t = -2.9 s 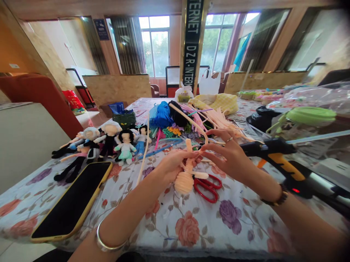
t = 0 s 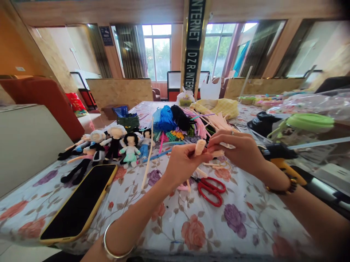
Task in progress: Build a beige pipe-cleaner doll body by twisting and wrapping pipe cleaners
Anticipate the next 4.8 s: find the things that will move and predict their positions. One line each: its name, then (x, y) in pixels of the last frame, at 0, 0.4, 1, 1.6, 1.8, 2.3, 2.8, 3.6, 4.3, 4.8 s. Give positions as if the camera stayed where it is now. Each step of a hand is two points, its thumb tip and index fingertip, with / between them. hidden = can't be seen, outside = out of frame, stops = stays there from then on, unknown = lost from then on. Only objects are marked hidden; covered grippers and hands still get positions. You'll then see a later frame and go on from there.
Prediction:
beige pipe-cleaner doll body: (196, 162) (188, 158) (184, 156) (183, 155) (186, 158) (184, 158) (187, 163) (181, 162) (179, 169) (178, 174)
long beige pipe cleaner: hidden (236, 162) (223, 169) (231, 183) (235, 178) (231, 175) (230, 164) (229, 177) (174, 156) (178, 131)
left hand: (213, 156)/(207, 157) (203, 144)/(201, 144) (199, 143)/(191, 140) (199, 143)/(188, 138) (202, 146)/(196, 145) (198, 143)/(196, 148) (200, 148)/(199, 152) (195, 142)/(193, 144) (197, 151)/(194, 155) (202, 159)/(198, 161)
right hand: (211, 144)/(208, 151) (207, 136)/(201, 139) (196, 145)/(195, 146) (194, 143)/(193, 146) (195, 142)/(196, 145) (195, 141)/(197, 145) (198, 144)/(199, 148) (196, 143)/(200, 141) (194, 155)/(192, 159) (192, 147)/(187, 138)

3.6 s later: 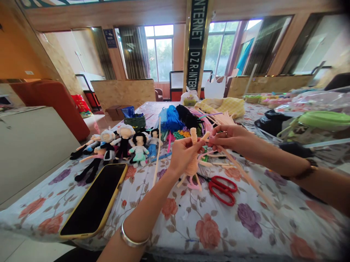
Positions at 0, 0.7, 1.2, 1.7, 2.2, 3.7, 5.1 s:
beige pipe-cleaner doll body: (192, 160) (190, 167) (190, 172) (190, 172) (194, 169) (193, 166) (191, 160)
long beige pipe cleaner: (245, 175) (185, 155) (189, 130) (204, 133) (215, 142) hidden hidden
left hand: (207, 140)/(205, 142) (209, 149)/(205, 153) (215, 157)/(210, 159) (216, 156)/(212, 159) (218, 154)/(217, 155) (219, 150)/(213, 154) (211, 143)/(205, 147)
right hand: (209, 141)/(211, 139) (206, 153)/(204, 157) (204, 145)/(198, 137) (209, 142)/(203, 143) (214, 144)/(213, 147) (215, 140)/(212, 145) (209, 146)/(207, 147)

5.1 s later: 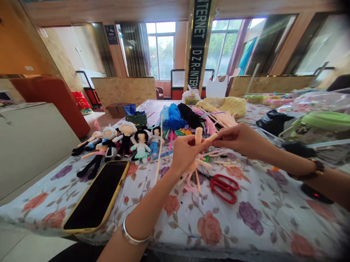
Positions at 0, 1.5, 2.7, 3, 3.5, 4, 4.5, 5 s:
beige pipe-cleaner doll body: (194, 157) (197, 153) (192, 161) (192, 163) (195, 167) (196, 168) (197, 166) (197, 162)
long beige pipe cleaner: hidden hidden (255, 137) (220, 122) (202, 118) (217, 140) hidden hidden
right hand: (213, 144)/(210, 145) (208, 139)/(208, 143) (214, 140)/(211, 144) (208, 142)/(211, 145) (209, 141)/(208, 111) (215, 140)/(213, 143) (219, 140)/(216, 142) (218, 143)/(215, 144)

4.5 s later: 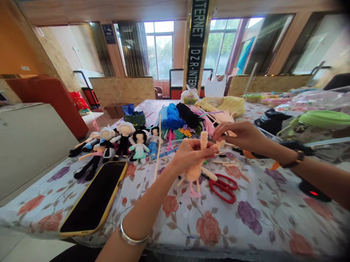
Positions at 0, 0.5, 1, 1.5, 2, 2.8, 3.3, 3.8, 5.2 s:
beige pipe-cleaner doll body: (196, 166) (195, 162) (194, 160) (195, 157) (194, 156) (196, 156) (193, 160) stops
left hand: (221, 150)/(218, 149) (218, 148)/(215, 147) (216, 144)/(207, 141) (216, 150)/(204, 138) (211, 142)/(207, 143) (212, 144)/(207, 149) (212, 142)/(204, 139) (208, 137)/(205, 141) (207, 138)/(206, 142)
right hand: (217, 140)/(215, 142) (216, 143)/(213, 144) (214, 145)/(210, 147) (210, 142)/(210, 146) (210, 135)/(207, 142) (211, 139)/(208, 145) (209, 138)/(205, 143) (207, 138)/(206, 137) (208, 136)/(205, 132)

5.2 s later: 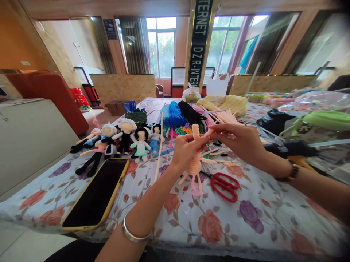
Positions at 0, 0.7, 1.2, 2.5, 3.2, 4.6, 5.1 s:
left hand: (210, 136)/(209, 141) (213, 139)/(210, 139) (213, 139)/(211, 141) (206, 132)/(200, 130) (202, 128)/(207, 135) (207, 134)/(205, 133) (204, 132)/(202, 133)
right hand: (212, 135)/(208, 130) (211, 132)/(214, 127) (213, 134)/(216, 129) (209, 126)/(211, 123) (204, 129)/(201, 133) (208, 129)/(203, 130) (213, 142)/(205, 138)

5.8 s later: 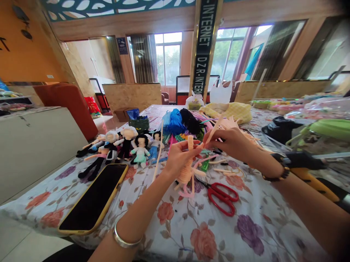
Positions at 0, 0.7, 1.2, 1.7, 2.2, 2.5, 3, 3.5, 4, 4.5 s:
long beige pipe cleaner: (213, 130) (204, 132) (208, 146) hidden hidden hidden hidden hidden hidden hidden
left hand: (205, 148)/(201, 144) (212, 158)/(201, 145) (215, 159)/(200, 145) (216, 161)/(201, 146) (214, 156)/(197, 143) (212, 151)/(194, 141) (210, 148)/(192, 141) (207, 146)/(188, 142) (208, 146)/(190, 140) (206, 145)/(191, 141)
right hand: (206, 143)/(204, 146) (208, 146)/(203, 142) (207, 149)/(207, 150) (208, 151)/(210, 153) (207, 149)/(207, 152) (206, 145)/(207, 148) (205, 144)/(203, 144) (203, 145)/(203, 148) (203, 143)/(202, 145) (203, 141)/(203, 144)

